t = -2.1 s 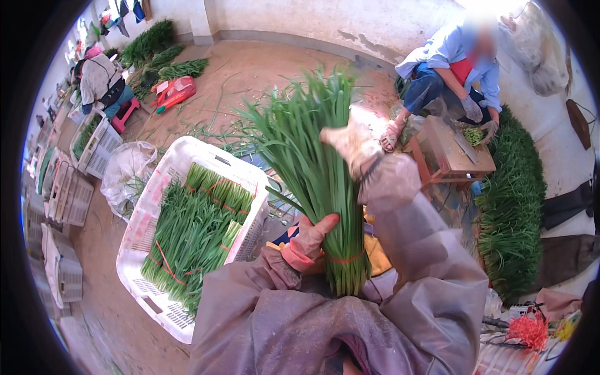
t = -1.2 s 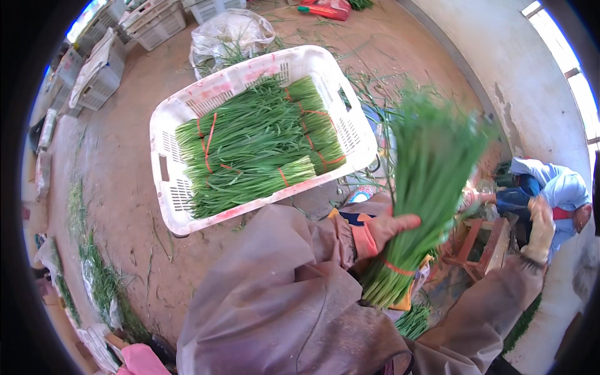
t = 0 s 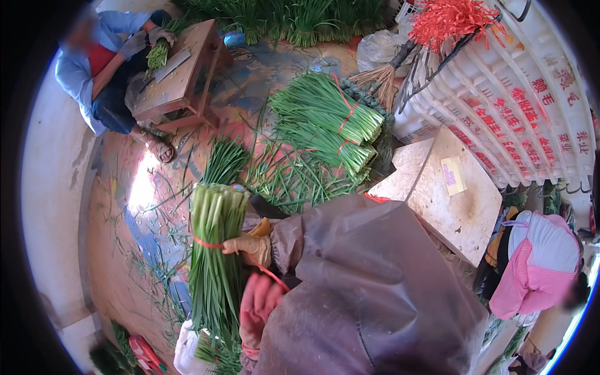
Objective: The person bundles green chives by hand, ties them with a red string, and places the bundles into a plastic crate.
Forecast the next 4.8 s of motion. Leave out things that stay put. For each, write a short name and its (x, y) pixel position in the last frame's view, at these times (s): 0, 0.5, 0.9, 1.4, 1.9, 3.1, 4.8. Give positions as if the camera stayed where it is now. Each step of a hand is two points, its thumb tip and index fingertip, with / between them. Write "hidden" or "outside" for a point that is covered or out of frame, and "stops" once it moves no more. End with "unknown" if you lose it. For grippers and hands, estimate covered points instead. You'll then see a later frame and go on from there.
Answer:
chive bundle tied with red string: (217, 258) (251, 141) (325, 112) (317, 131) (284, 126) (284, 126) hidden
chive bundle tied with red string: hidden hidden hidden (234, 151) (234, 151) (148, 244) (168, 292)
left hand: (242, 318)/(251, 283) (252, 295)/(251, 267) (252, 275)/(252, 257) (248, 272)/(248, 257) (216, 273)/(205, 259) (163, 265)/(164, 241) (192, 326)/(175, 313)
right hand: (207, 264)/(194, 255) (284, 145)/(271, 130) (360, 138)/(353, 146) (361, 146)/(357, 155) (309, 165)/(307, 169) (196, 259)/(187, 255) (68, 255)/(67, 248)

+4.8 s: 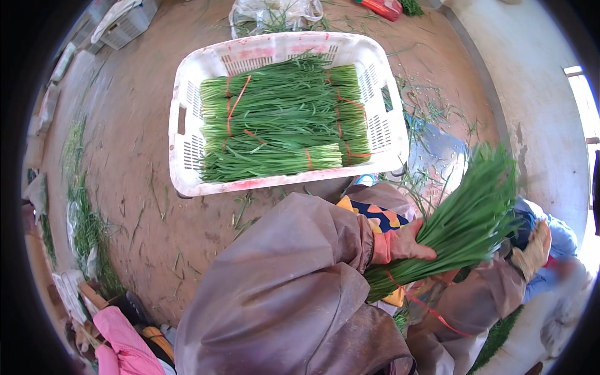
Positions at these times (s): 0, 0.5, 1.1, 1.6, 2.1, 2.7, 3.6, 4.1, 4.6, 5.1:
chive bundle tied with red string: (450, 230) (284, 113) (283, 118) (276, 130) (270, 133) (277, 130) (299, 128) (298, 128) (315, 124) (298, 131)
left hand: (436, 255)/(444, 221) (305, 126)/(286, 113) (300, 145)/(310, 113) (304, 151)/(308, 122) (293, 176)/(308, 145) (289, 149)/(294, 116) (309, 152)/(316, 121) (319, 144)/(320, 118) (335, 145)/(339, 115) (334, 158)/(331, 119)
right hand: (542, 224)/(542, 218) (435, 258)/(441, 251) (420, 265)/(423, 259) (419, 268)/(423, 261) (421, 259)/(426, 251) (349, 163)/(341, 149) (339, 156)/(338, 152) (325, 155)/(325, 155) (348, 167)/(345, 160) (358, 174)/(348, 144)

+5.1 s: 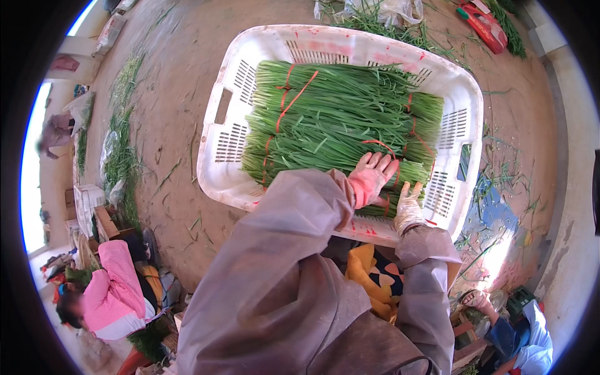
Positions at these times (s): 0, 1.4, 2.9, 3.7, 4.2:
chive bundle tied with red string: (352, 161) hidden (331, 178) stops
chive bundle tied with red string: hidden (420, 299) (163, 165) (153, 193) (160, 186)
left hand: (381, 202)/(395, 158) (366, 156)/(386, 153) (163, 187)/(170, 173) (161, 210)/(155, 202) (173, 208)/(169, 194)
right hand: (399, 223)/(403, 186) (413, 287)/(435, 282) (386, 271)/(387, 254) (376, 224)/(384, 201) (367, 229)/(378, 205)

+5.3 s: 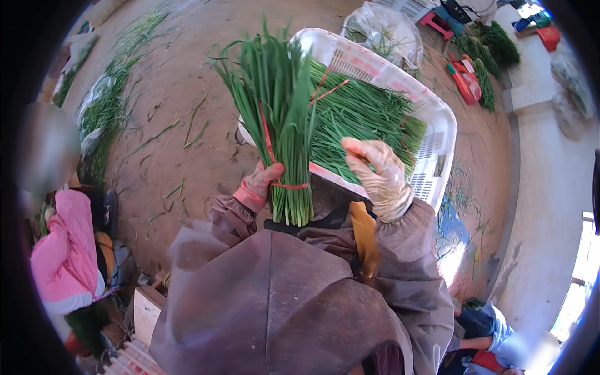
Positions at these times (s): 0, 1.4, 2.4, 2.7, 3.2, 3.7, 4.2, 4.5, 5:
chive bundle tied with red string: (279, 127) (420, 154) (435, 189) (410, 154) (366, 115) (364, 114) (360, 130) (365, 128) (365, 128)
left hand: (283, 167)/(296, 151) (391, 198)/(391, 154) (423, 217)/(430, 206) (409, 156)/(421, 163) (378, 148)/(375, 150) (367, 130)/(384, 111) (383, 151)/(396, 138) (369, 195)/(375, 179) (382, 153)/(393, 138)
right hand: (351, 160)/(349, 144) (372, 204)/(389, 181) (451, 194)/(456, 185) (466, 237)/(469, 229) (415, 269)/(417, 264) (400, 264)/(406, 260) (404, 253)/(405, 249) (409, 246)/(412, 241) (397, 265)/(400, 259)

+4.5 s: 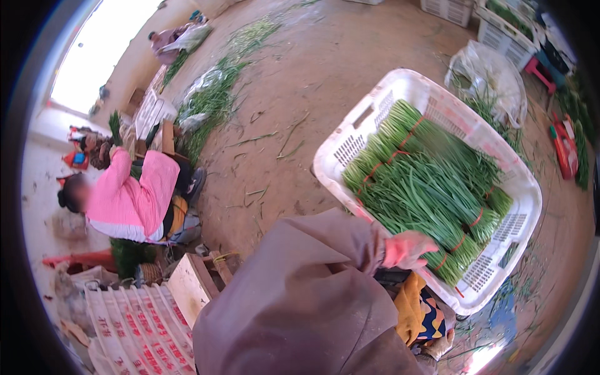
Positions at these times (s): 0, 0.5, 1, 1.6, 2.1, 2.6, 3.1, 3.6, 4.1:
chive bundle tied with red string: (436, 352) (436, 352) (436, 352) (436, 352) (436, 352) (436, 352) (436, 352) (436, 352) outside
left hand: (420, 264)/(433, 249) (445, 226)/(460, 212) (412, 258)/(415, 249) (425, 256)/(426, 249) (431, 246)/(437, 239) (480, 216)/(477, 208) (506, 295)/(510, 295) (395, 371)/(404, 372) outside
right hand: (443, 327)/(449, 323) (421, 341)/(427, 336) (438, 291)/(442, 283) (438, 289)/(445, 281) (417, 340)/(427, 334) (396, 360)/(408, 360) (396, 362)/(409, 360) (423, 340)/(442, 349) outside

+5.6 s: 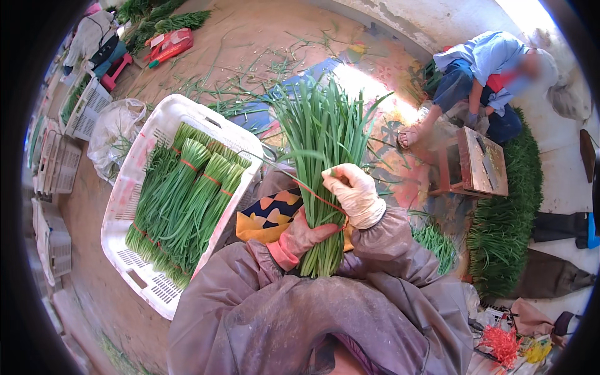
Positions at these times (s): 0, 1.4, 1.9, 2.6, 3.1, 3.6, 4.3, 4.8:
chive bundle tied with red string: (323, 173) (328, 181) (277, 175) (271, 174) (274, 163) (269, 162) (234, 160) (250, 166)
left hand: (337, 228)/(337, 203) (332, 219)/(340, 196) (272, 184)/(305, 187) (257, 166)/(290, 164) (254, 151)/(287, 145) (259, 156)/(286, 148) (202, 165)/(231, 140) (221, 168)/(242, 147)
right hand: (326, 177)/(328, 172) (391, 112)/(391, 112) (346, 196)/(340, 184) (312, 247)/(299, 240) (342, 210)/(341, 195) (317, 203)/(319, 193) (450, 126)/(452, 119) (301, 164)/(298, 145)

